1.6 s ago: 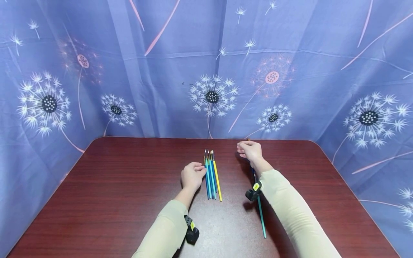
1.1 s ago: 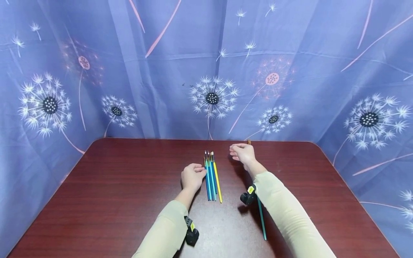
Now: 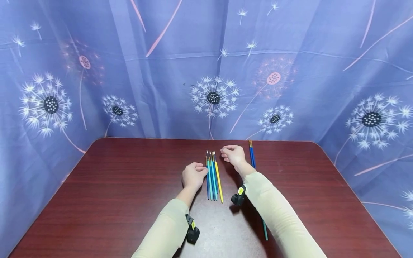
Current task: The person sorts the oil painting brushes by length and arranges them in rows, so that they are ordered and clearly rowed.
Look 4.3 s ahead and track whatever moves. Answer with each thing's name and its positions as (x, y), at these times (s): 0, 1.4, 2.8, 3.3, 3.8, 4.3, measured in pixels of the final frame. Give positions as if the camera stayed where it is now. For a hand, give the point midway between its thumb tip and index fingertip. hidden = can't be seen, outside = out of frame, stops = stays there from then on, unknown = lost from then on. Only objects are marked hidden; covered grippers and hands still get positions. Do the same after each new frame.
right hand: (224, 148) (216, 153) (218, 153) (220, 150) (222, 148) (224, 149)

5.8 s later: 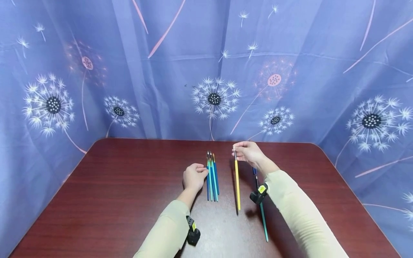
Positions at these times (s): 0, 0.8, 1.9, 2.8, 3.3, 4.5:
long yellow paintbrush: (237, 180) (247, 183) (263, 195) (267, 201) (267, 205) (265, 207)
right hand: (236, 148) (245, 151) (260, 160) (263, 167) (263, 171) (261, 174)

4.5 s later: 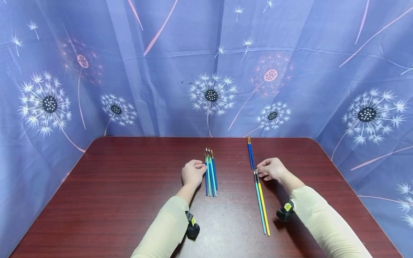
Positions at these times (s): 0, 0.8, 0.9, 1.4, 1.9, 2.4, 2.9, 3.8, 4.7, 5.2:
right hand: (259, 170) (260, 168) (259, 168) (260, 166) (259, 160) (254, 156) (240, 151) (221, 147) (215, 148) (213, 151)

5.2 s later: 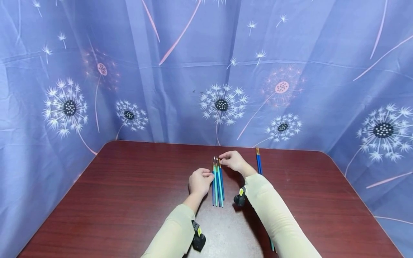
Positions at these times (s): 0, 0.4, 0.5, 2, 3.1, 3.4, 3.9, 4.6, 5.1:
short blue paintbrush: (221, 180) (223, 180) (223, 180) (233, 173) (235, 173) (236, 172) (243, 171) (253, 169) (259, 168)
right hand: (221, 159) (222, 160) (222, 160) (223, 160) (231, 152) (234, 150) (243, 149) (253, 147) (258, 148)

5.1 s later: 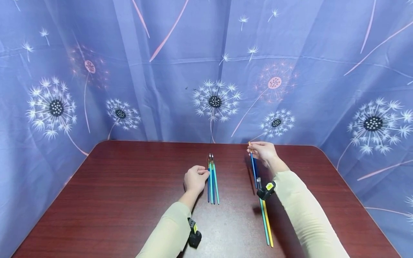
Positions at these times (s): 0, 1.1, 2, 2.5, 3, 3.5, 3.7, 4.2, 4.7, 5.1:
short blue paintbrush: (253, 165) (263, 162) (261, 158) (260, 159) (258, 159) (257, 159) (257, 159) (257, 160) (256, 163) (256, 163)
right hand: (252, 145) (264, 143) (265, 143) (262, 144) stops

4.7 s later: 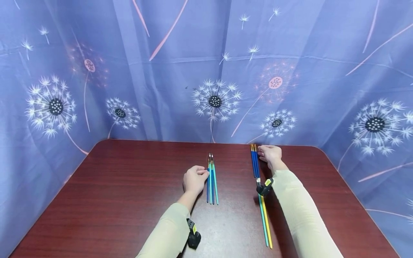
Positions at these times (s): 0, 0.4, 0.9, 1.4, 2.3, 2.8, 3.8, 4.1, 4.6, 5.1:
right hand: (261, 147) (260, 146) (254, 146) (246, 147) (226, 151) (218, 152) (214, 156) (214, 156) (215, 157) (217, 159)

